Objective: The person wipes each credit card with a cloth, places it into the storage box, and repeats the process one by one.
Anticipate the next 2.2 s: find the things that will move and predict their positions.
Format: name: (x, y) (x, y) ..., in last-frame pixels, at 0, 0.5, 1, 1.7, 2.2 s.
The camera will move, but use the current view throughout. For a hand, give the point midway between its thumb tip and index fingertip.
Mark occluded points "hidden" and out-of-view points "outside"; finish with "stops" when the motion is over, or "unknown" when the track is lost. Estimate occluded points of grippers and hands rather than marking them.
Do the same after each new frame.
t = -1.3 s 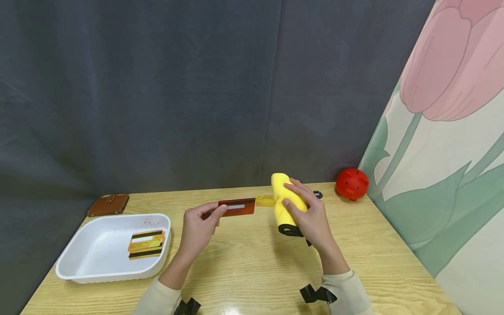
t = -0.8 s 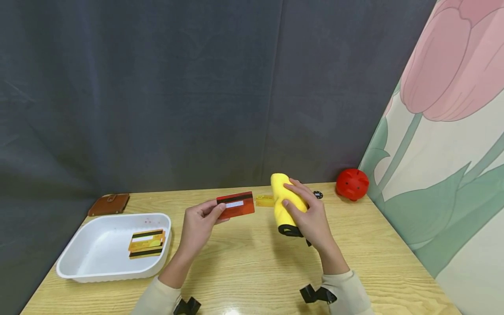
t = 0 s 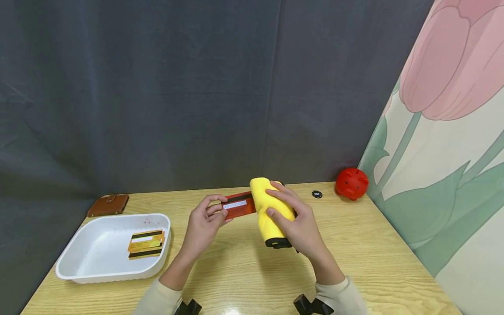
red credit card: (239, 206) (235, 209) (234, 212) (242, 207) (204, 201)
folded yellow cloth: (271, 212) (258, 220) (257, 220) (292, 204) (305, 200)
left hand: (232, 207) (236, 209) (239, 210) (235, 208) (196, 200)
right hand: (273, 202) (258, 211) (255, 212) (293, 195) (308, 189)

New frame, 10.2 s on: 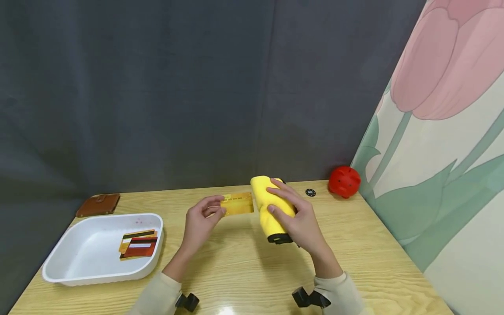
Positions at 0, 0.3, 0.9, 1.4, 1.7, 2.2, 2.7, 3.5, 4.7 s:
folded yellow cloth: (272, 209) (255, 217) (256, 216) (275, 208) (283, 203) (284, 203) (285, 203) (285, 202) (256, 216)
left hand: (231, 204) (235, 205) (239, 207) (232, 203) (229, 203) (233, 208) (232, 215) (231, 207) (239, 208)
right hand: (273, 200) (255, 209) (255, 208) (275, 199) (283, 194) (285, 192) (285, 193) (285, 193) (256, 207)

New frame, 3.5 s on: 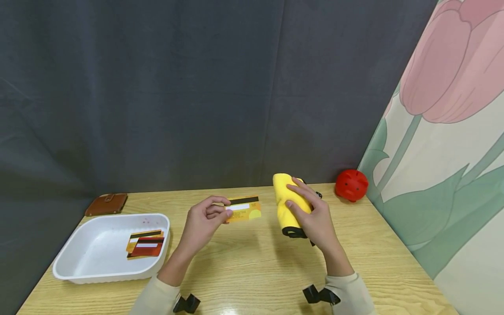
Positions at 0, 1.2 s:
folded yellow cloth: (291, 205) (263, 218)
right hand: (292, 195) (262, 209)

